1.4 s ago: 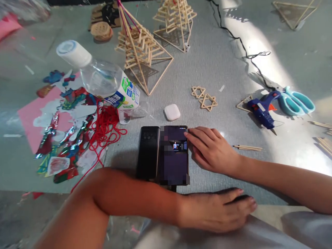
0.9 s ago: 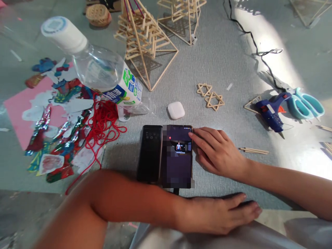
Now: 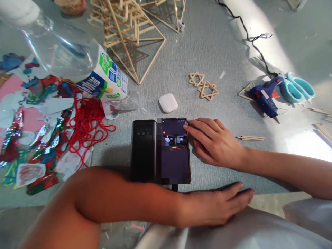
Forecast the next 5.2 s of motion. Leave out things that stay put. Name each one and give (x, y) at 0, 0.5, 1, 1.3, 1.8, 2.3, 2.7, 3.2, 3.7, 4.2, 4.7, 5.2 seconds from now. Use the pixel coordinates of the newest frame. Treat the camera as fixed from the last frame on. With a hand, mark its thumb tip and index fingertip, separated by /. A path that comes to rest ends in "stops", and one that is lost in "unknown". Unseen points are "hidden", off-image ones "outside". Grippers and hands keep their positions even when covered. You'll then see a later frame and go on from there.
left hand: (223, 212)/(244, 206) (221, 208)/(233, 205) (223, 209)/(228, 201) (220, 187)/(224, 180) (218, 200)/(219, 189) (220, 216)/(223, 197) (219, 214)/(222, 215) (221, 212)/(226, 202) (219, 193)/(215, 183) (221, 215)/(224, 199) (219, 210)/(220, 192) (220, 214)/(226, 204)

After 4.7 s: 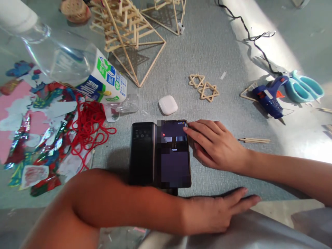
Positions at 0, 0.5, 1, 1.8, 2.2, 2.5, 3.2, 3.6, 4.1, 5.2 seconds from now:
left hand: (222, 216)/(223, 197) (223, 221)/(230, 210) (223, 219)/(228, 206) (224, 219)/(229, 206) (225, 220)/(230, 206) (224, 219)/(232, 204) (223, 219)/(232, 206) (224, 219)/(228, 207) (193, 184)/(192, 177) (223, 221)/(229, 209)

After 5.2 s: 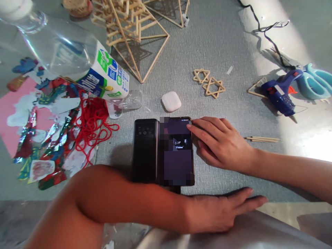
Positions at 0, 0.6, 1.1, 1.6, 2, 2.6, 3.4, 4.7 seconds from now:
left hand: (226, 221)/(232, 209) (221, 205)/(225, 186) (225, 213)/(230, 193) (204, 176)/(201, 172) (226, 218)/(231, 202) (226, 217)/(232, 202) (227, 218)/(231, 209) (227, 218)/(206, 205)

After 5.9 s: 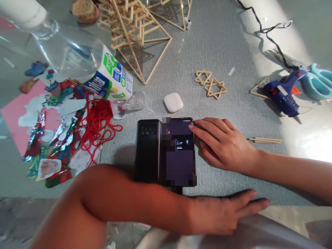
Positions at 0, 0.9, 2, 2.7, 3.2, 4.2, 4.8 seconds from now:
left hand: (227, 219)/(208, 203) (227, 221)/(204, 214) (228, 221)/(213, 197) (228, 220)/(213, 199) (207, 187)/(203, 186) (228, 191)/(222, 186) (226, 201)/(226, 190)

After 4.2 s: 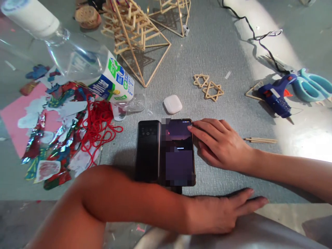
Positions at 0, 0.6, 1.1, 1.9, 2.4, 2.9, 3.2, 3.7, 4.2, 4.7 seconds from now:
left hand: (226, 191)/(221, 186) (224, 201)/(224, 191) (229, 221)/(235, 211) (230, 221)/(234, 210) (231, 222)/(231, 208) (230, 222)/(231, 210) (231, 221)/(231, 208) (231, 222)/(233, 209) (230, 221)/(231, 213) (228, 222)/(209, 198)

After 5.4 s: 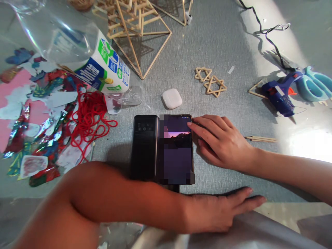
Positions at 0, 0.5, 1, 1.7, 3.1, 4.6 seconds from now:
left hand: (222, 208)/(217, 187) (224, 216)/(218, 192) (225, 218)/(224, 205) (226, 218)/(228, 208) (226, 217)/(224, 196) (226, 217)/(214, 199)

